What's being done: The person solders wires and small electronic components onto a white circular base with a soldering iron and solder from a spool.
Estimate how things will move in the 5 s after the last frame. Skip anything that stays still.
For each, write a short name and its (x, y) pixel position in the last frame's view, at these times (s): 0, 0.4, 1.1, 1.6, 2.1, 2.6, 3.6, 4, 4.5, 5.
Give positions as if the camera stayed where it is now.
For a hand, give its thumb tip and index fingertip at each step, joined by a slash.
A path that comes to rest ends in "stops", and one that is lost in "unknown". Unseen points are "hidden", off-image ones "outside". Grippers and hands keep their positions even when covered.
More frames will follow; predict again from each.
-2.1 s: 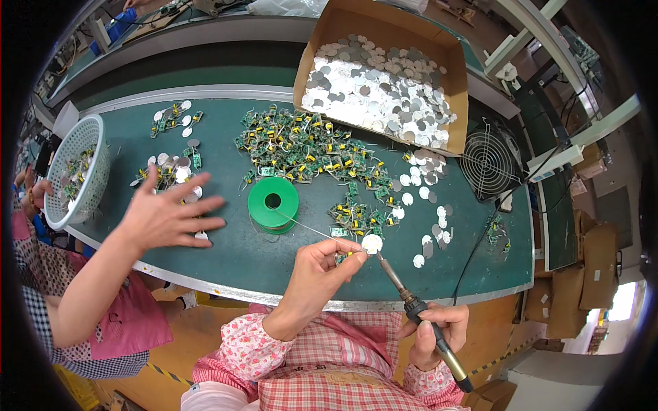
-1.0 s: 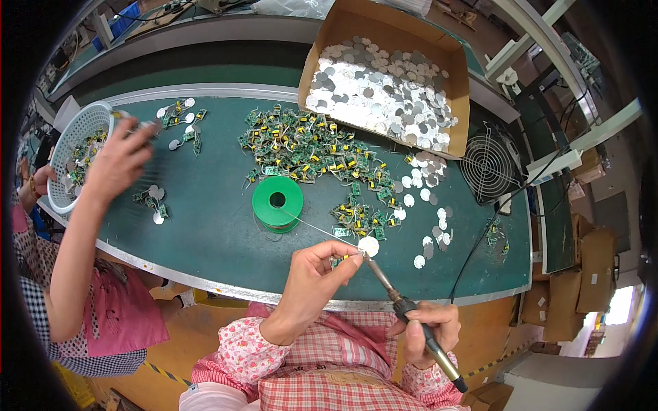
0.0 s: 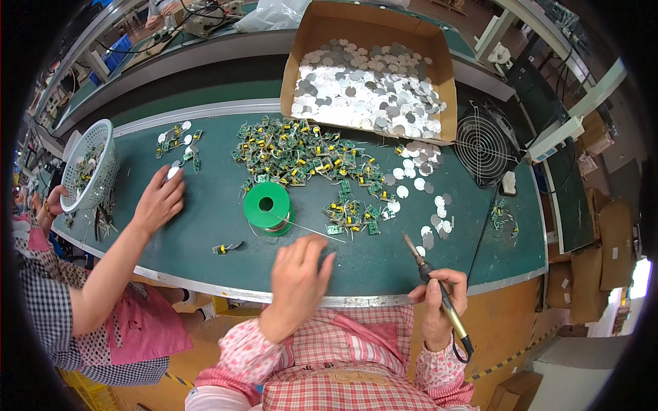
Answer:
soldering iron: (433, 283) (422, 283) (406, 275) (398, 279) (415, 282) (450, 268) (429, 286) (421, 253) (419, 266) (418, 265)
small green circuit board: hidden (334, 255) (374, 279) (370, 277) (381, 283) (371, 286) (364, 279) (368, 273) (361, 276) (362, 275)
white circular base: (419, 252) (419, 252) (419, 252) (419, 252) (419, 252) (419, 252) (398, 259) (389, 261) (387, 273) (387, 272)
left hand: (325, 255)/(319, 242) (336, 260)/(335, 245) (370, 288)/(370, 266) (368, 282)/(371, 264) (389, 291)/(389, 279) (374, 282)/(377, 277) (375, 271)/(377, 267) (376, 270)/(378, 264) (376, 275)/(375, 267) (375, 274)/(381, 265)
right hand: (432, 279)/(434, 272) (416, 283)/(419, 274) (386, 283)/(395, 267) (382, 280)/(390, 268) (396, 285)/(405, 277) (433, 261)/(444, 253) (423, 276)/(427, 271) (396, 257)/(413, 246) (394, 270)/(408, 261) (394, 271)/(408, 261)

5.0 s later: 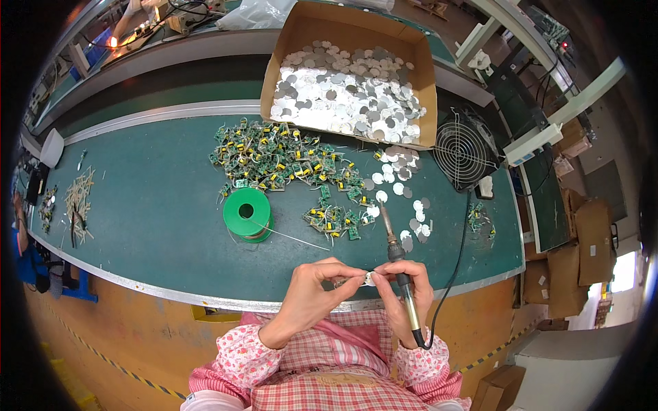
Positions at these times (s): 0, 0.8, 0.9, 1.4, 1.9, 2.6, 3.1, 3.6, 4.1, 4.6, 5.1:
soldering iron: (400, 269) (416, 280) (407, 294) (392, 309) (384, 305) (389, 261) (393, 267) (388, 267) (412, 279) (386, 305) (378, 306)
small green circuit board: (343, 281) (333, 266) (328, 261) (321, 260) (316, 261) (335, 276) (336, 283) (336, 284) (317, 264) (305, 257) (304, 263)
white circular base: (369, 277) (358, 260) (353, 254) (347, 251) (345, 252) (359, 268) (364, 276) (363, 278) (346, 252) (334, 241) (332, 245)
left hand: (357, 280)/(362, 271) (344, 264)/(348, 260) (340, 259)/(343, 254) (333, 258)/(336, 254) (330, 258)/(334, 255) (345, 277)/(347, 273) (353, 285)/(352, 283) (351, 287)/(350, 278) (339, 266)/(340, 261) (326, 255)/(328, 249) (326, 258)/(327, 254)
right hand: (375, 276)/(390, 266) (400, 287)/(412, 274) (402, 301)/(410, 284) (392, 322)/(397, 302) (385, 311)/(390, 297) (365, 273)/(378, 255) (371, 278)/(379, 263) (369, 280)/(375, 265) (401, 287)/(406, 276) (392, 320)/(393, 302) (386, 321)/(386, 303)

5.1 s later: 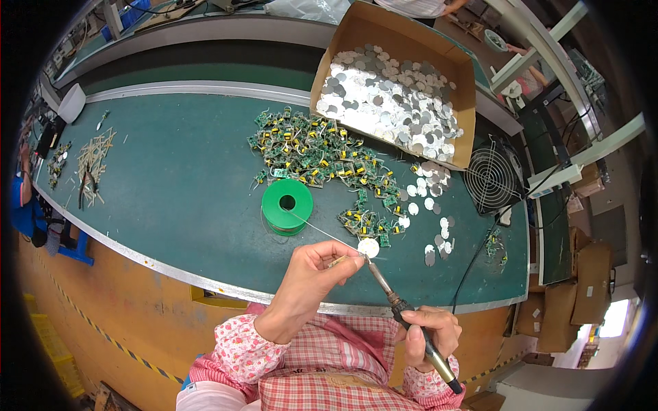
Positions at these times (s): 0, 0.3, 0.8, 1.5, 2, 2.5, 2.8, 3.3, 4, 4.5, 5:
soldering iron: (406, 313) (437, 298) (437, 286) (425, 273) (427, 276) (449, 279) (448, 280) (454, 288) (453, 289) (459, 289) (459, 290)
small green circuit board: (337, 262) (339, 258) (202, 224) (170, 193) stops
white circular base: (368, 248) (369, 247) (219, 206) (185, 181) stops
bunch of green circuit boards: (371, 175) (371, 175) (371, 175) (365, 183) (386, 210) (368, 202) stops
bunch of white discs: (430, 180) (430, 180) (430, 180) (430, 180) (430, 180) (430, 180) (430, 180) (435, 181) (434, 187) (445, 234) (449, 239)
left hand: (359, 260)/(360, 256) (360, 260)/(362, 257) (221, 227)/(210, 214) (377, 207)/(373, 171) (383, 248)/(382, 216) (403, 314)/(418, 301) (402, 225)/(410, 208) (436, 196)/(440, 176) (444, 201)/(443, 177) (444, 243)/(446, 218) (436, 233)/(430, 204)
right hand: (412, 328)/(413, 311) (441, 309)/(438, 293) (414, 278)/(432, 274) (415, 265)/(420, 264) (418, 271)/(421, 268) (439, 278)/(443, 271) (441, 278)/(441, 272) (443, 286)/(450, 279) (442, 288)/(448, 283) (450, 289)/(452, 285) (452, 288)/(452, 283)

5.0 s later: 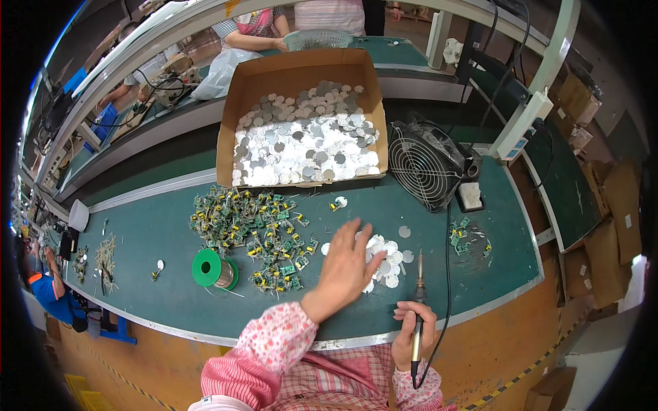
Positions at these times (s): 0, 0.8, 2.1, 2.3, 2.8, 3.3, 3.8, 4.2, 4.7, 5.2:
soldering iron: (419, 308) (421, 308) (267, 286) (267, 291) (345, 283) (412, 314) (415, 319) (396, 314) (352, 314) (369, 317)
green solder spool: (212, 269) (212, 269) (222, 265) (224, 267) (223, 260) (212, 266) stops
bunch of white discs: (382, 259) (380, 261) (365, 269) stops
small green circuit board: hidden hidden hidden hidden (303, 305) (303, 305) (303, 305) (303, 305) (319, 325) (335, 334)
left hand: (380, 253)/(365, 226) (373, 274)/(355, 241) (234, 277)/(205, 244) (239, 277)/(214, 249) (240, 268)/(211, 245) (243, 301)/(223, 283) (270, 295)/(270, 285) (301, 315)/(297, 305) (313, 324)/(313, 309) (327, 330)/(337, 324)
right hand: (409, 309)/(409, 302) (413, 309)/(411, 302) (260, 293)/(257, 282) (261, 299)/(258, 297) (334, 294)/(333, 292) (398, 315)/(397, 312) (403, 323)/(402, 317) (382, 318)/(381, 310) (332, 321)/(340, 309) (341, 322)/(351, 311)

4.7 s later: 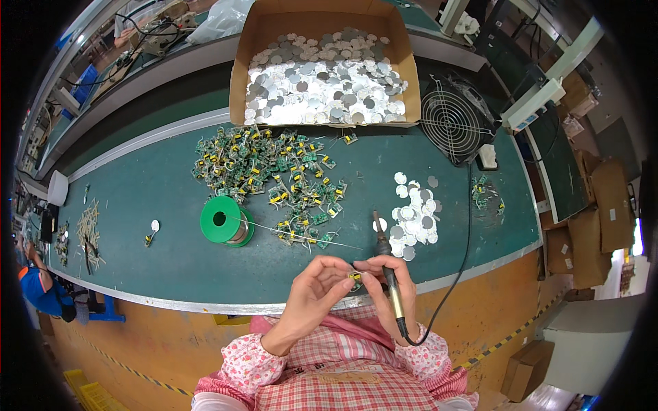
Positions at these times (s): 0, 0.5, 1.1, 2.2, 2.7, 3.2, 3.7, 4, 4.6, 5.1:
soldering iron: (388, 265) (410, 266) (408, 222) (409, 259) (415, 265) (425, 269) (428, 297) (417, 309) (405, 309) (420, 298)
small green circuit board: (355, 279) (373, 288) (359, 280) (351, 283) (356, 285) (363, 286) (349, 264) (346, 263) (345, 266) (344, 269)
white circular base: (379, 225) (379, 225) (378, 224) (375, 272) (381, 279) (388, 278) (376, 254) (375, 253) (374, 255) (369, 258)
left hand: (347, 279)/(346, 262) (362, 285)/(368, 277) (357, 283)/(362, 270) (361, 277)/(360, 272) (369, 281)/(367, 273) (378, 281)/(380, 275) (367, 257)/(369, 253) (363, 254)/(367, 252) (362, 258)/(365, 254) (358, 260)/(362, 258)
right hand: (366, 274)/(375, 260) (379, 274)/(391, 261) (393, 231)/(397, 220) (385, 271)/(396, 261) (389, 277)/(400, 271) (396, 278)/(408, 272) (424, 300)/(433, 284) (416, 314)/(427, 300) (403, 308)/(412, 299) (414, 297)/(424, 283)

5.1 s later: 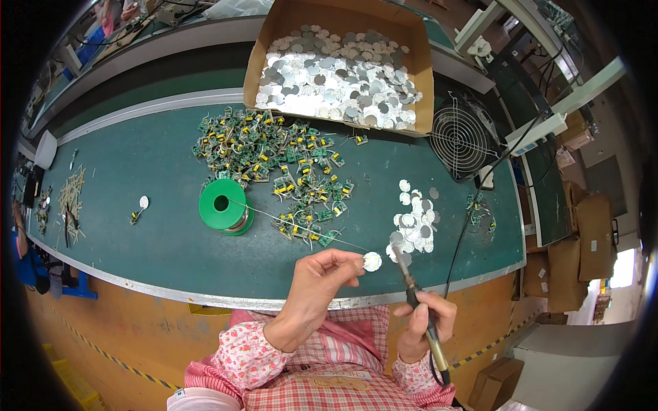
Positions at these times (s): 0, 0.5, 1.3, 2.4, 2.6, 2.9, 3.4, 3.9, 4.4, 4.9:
soldering iron: (418, 303) (413, 270) (409, 268) (413, 306) (413, 306) (411, 308) (433, 306) (433, 297) (392, 277) (397, 272)
small green circuit board: (344, 269) (356, 284) (353, 285) (339, 262) (340, 264) (339, 265) (330, 299) (138, 221) stops
white circular base: (371, 261) (385, 277) (383, 278) (368, 246) (368, 248) (367, 251) (358, 286) (152, 222) stops
small green circuit board: hidden hidden hidden hidden hidden hidden hidden hidden (330, 248) (363, 281)
left hand: (359, 262)/(362, 260) (373, 288)/(372, 283) (372, 286)/(369, 285) (358, 256)/(360, 252) (360, 259)/(361, 255) (359, 261)/(361, 258) (336, 295)/(333, 289) (243, 252)/(236, 239) (329, 255)/(330, 248) (361, 287)/(359, 276)
right hand: (413, 302)/(422, 289) (389, 276)/(404, 266) (388, 278)/(402, 267) (413, 310)/(414, 296) (413, 309)/(414, 298) (413, 312)/(415, 301) (443, 305)/(440, 294) (438, 296)/(436, 285) (371, 275)/(378, 262) (373, 275)/(383, 268)

